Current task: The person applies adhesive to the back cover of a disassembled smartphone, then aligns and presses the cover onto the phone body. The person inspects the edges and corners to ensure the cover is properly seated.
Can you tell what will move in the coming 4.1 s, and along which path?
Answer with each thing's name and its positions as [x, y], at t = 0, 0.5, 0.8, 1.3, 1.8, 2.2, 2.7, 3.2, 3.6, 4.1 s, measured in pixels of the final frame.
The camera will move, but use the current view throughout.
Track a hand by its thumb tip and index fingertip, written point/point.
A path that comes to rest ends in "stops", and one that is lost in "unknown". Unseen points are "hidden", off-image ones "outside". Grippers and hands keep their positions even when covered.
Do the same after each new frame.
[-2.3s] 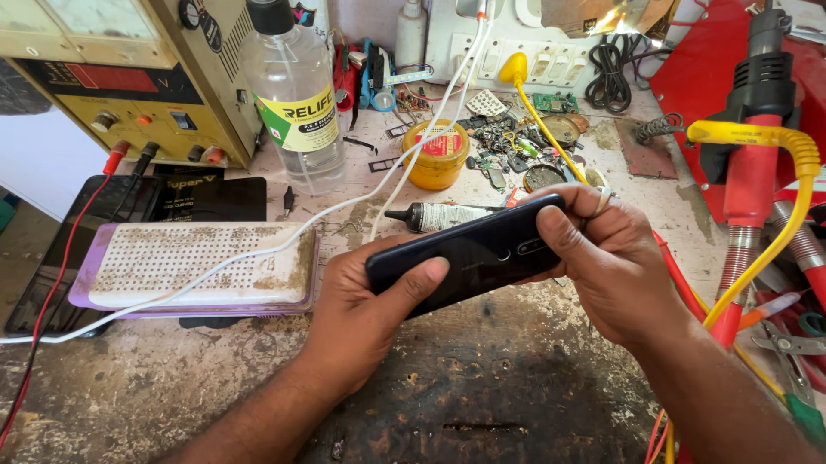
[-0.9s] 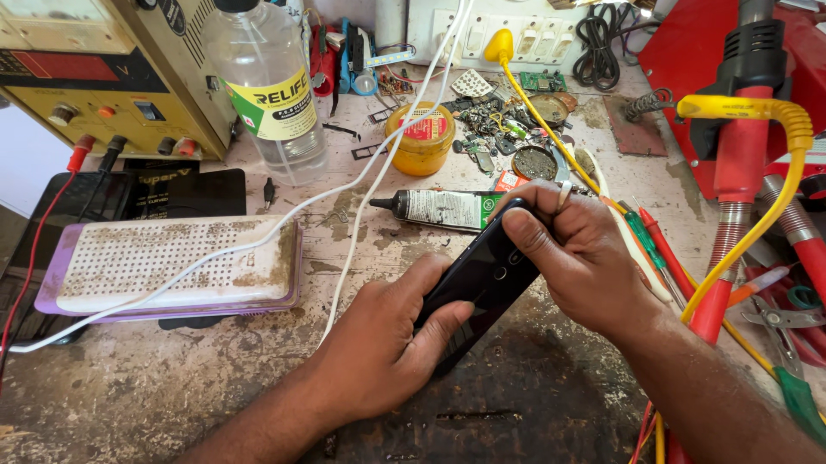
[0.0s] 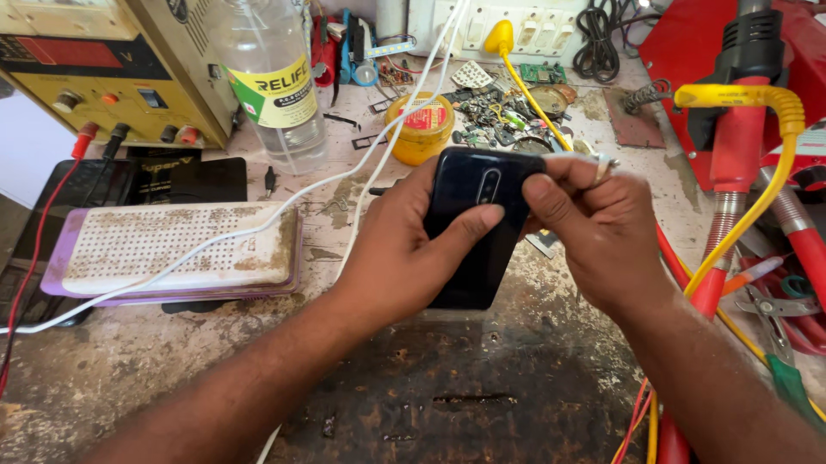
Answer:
black Nokia smartphone: [475, 229] [467, 234] [474, 236] [463, 232] [466, 244] [469, 247] [472, 254] [467, 266] [460, 263] [490, 221]
left hand: [491, 215]/[483, 183] [482, 227]/[475, 194] [489, 228]/[483, 193] [472, 217]/[470, 186] [476, 222]/[469, 184] [481, 224]/[471, 184] [486, 224]/[474, 189] [461, 188]/[454, 228] [454, 180]/[451, 221] [496, 229]/[492, 180]
right hand: [533, 186]/[518, 180] [528, 187]/[504, 179] [527, 183]/[514, 177] [530, 187]/[498, 173] [517, 185]/[498, 182] [521, 185]/[501, 182] [526, 177]/[501, 179] [514, 195]/[499, 199] [522, 188]/[494, 202] [571, 150]/[539, 170]

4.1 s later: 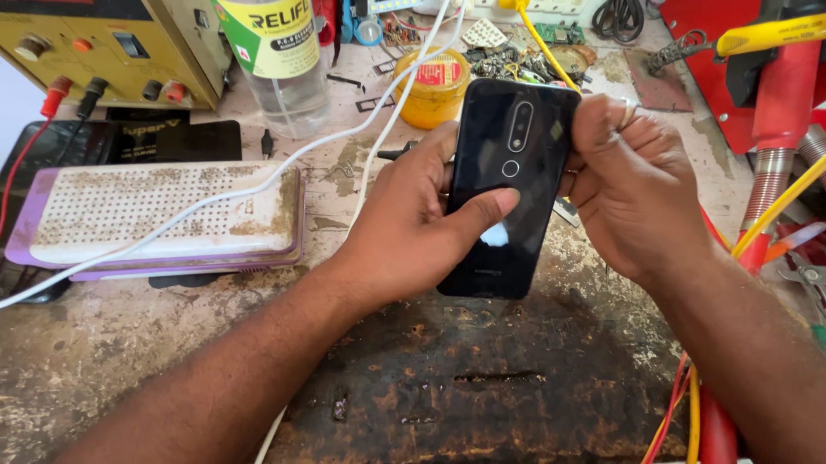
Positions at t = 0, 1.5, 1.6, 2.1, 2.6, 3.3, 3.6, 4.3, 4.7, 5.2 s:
black Nokia smartphone: [507, 189] [518, 197] [518, 196] [517, 199] [515, 178] [504, 158] [496, 151] [491, 112] [479, 118] [475, 117]
left hand: [515, 197]/[509, 144] [514, 177]/[521, 147] [511, 183]/[520, 149] [515, 181]/[520, 156] [502, 178]/[510, 141] [487, 188]/[498, 172] [489, 171]/[500, 143] [488, 190]/[468, 97] [491, 205]/[502, 145] [487, 199]/[497, 144]
right hand: [598, 107]/[561, 133] [557, 182]/[556, 146] [555, 181]/[558, 150] [552, 188]/[556, 159] [561, 146]/[555, 112] [559, 134]/[537, 142] [541, 147]/[525, 147] [534, 155]/[511, 150] [520, 184]/[497, 154] [517, 193]/[489, 142]

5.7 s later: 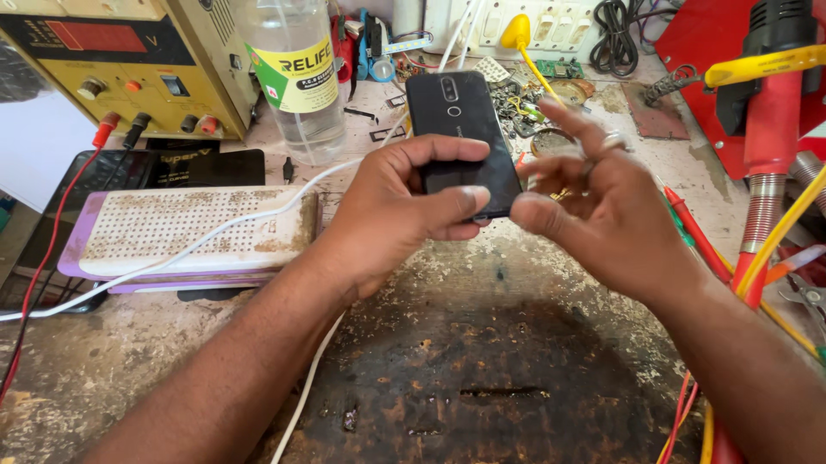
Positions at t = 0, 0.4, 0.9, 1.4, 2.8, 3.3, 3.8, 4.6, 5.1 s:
black Nokia smartphone: [462, 143] [488, 165] [503, 183] [503, 178] [469, 97] [486, 151] [493, 184] [504, 209] [515, 199]
left hand: [479, 199]/[483, 157] [492, 188]/[507, 170] [506, 190]/[524, 187] [501, 188]/[520, 181] [496, 195]/[502, 153] [483, 190]/[439, 53] [486, 196]/[492, 163] [497, 182]/[506, 155] [516, 203]/[521, 179]
right hand: [515, 216]/[536, 115] [506, 243]/[522, 205] [512, 244]/[533, 219] [525, 238]/[569, 209] [534, 195]/[519, 176] [527, 190]/[512, 172] [537, 181]/[528, 157] [547, 198]/[546, 161] [545, 207]/[555, 183]

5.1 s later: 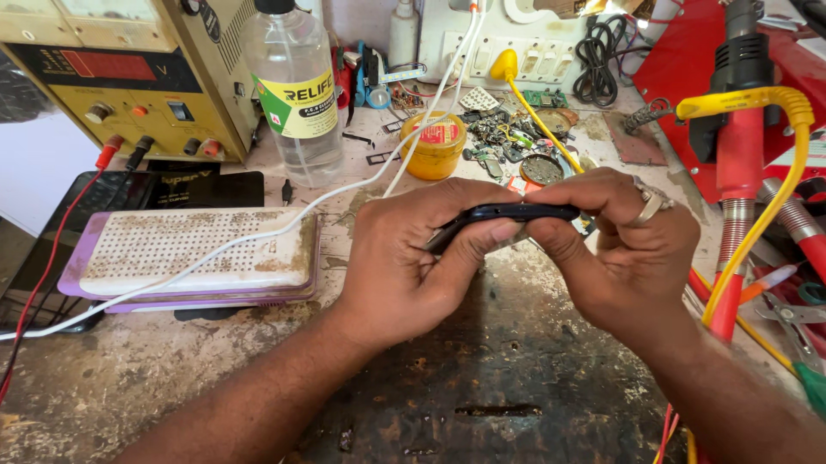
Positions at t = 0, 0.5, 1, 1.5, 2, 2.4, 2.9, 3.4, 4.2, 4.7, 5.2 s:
black Nokia smartphone: [506, 220] [502, 231] [499, 211] [493, 198] [488, 192] [488, 179] [497, 155] [493, 218] [493, 189] [474, 176] [471, 162]
left hand: [507, 225]/[512, 202] [504, 215]/[508, 197] [489, 178]/[498, 158] [477, 182]/[487, 163] [471, 205]/[484, 180] [477, 212]/[480, 211] [494, 205]/[439, 123] [494, 233]/[519, 222] [490, 201]/[503, 202] [477, 172]/[491, 181] [479, 180]/[479, 166]
right hand: [534, 229]/[543, 205] [533, 220]/[539, 197] [542, 175]/[535, 156] [529, 170]/[523, 152] [515, 192]/[505, 180] [513, 197]/[500, 195] [501, 211]/[503, 183] [522, 200]/[527, 157] [609, 126]/[608, 113] [510, 240]/[488, 185] [510, 261]/[510, 203]

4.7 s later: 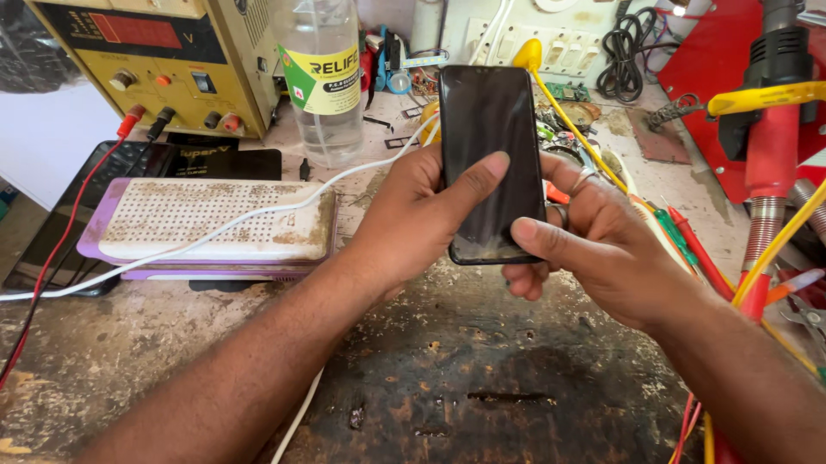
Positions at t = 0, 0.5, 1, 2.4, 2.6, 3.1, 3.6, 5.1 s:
black Nokia smartphone: [493, 165] [491, 149] [483, 140] [490, 169] [493, 163] [522, 181] [530, 188] [532, 207]
left hand: [498, 160]/[510, 171] [500, 167]/[500, 154] [492, 173]/[483, 142] [469, 150]/[476, 120] [468, 150]/[475, 120] [486, 199]/[498, 162] [483, 203]/[500, 167] [481, 214]/[526, 174]
right hand: [528, 230]/[506, 176] [526, 253]/[529, 193] [560, 216]/[543, 149] [533, 204]/[532, 185] [541, 193]/[542, 169] [552, 197]/[576, 170] [548, 206]/[567, 181] [548, 225]/[570, 192]

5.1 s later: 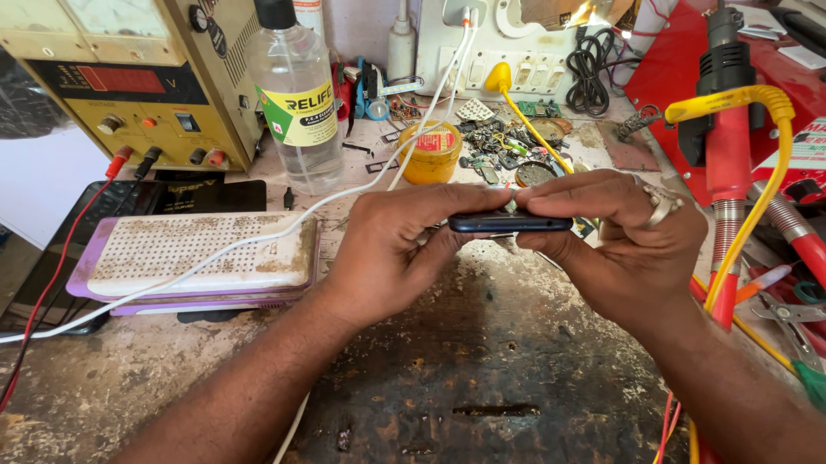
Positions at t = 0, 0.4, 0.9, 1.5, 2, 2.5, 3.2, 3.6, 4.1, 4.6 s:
black Nokia smartphone: [508, 222] [496, 215] [499, 223] [502, 212] [476, 244] [479, 245] [475, 252] [473, 254] stops
left hand: [461, 231]/[499, 191] [467, 230]/[496, 186] [488, 243]/[496, 198] [476, 225]/[494, 190] [460, 192]/[456, 171] [452, 183]/[461, 176] [445, 173]/[463, 203] [428, 166]/[461, 203] [415, 164]/[463, 176] [408, 164]/[458, 194]
right hand: [525, 238]/[542, 206] [517, 236]/[534, 192] [511, 232]/[523, 198] [508, 227]/[525, 181] [500, 253]/[507, 211] [503, 252]/[510, 214] [506, 253]/[528, 194] [505, 260]/[504, 196] [505, 258]/[490, 210] [504, 257]/[492, 209]

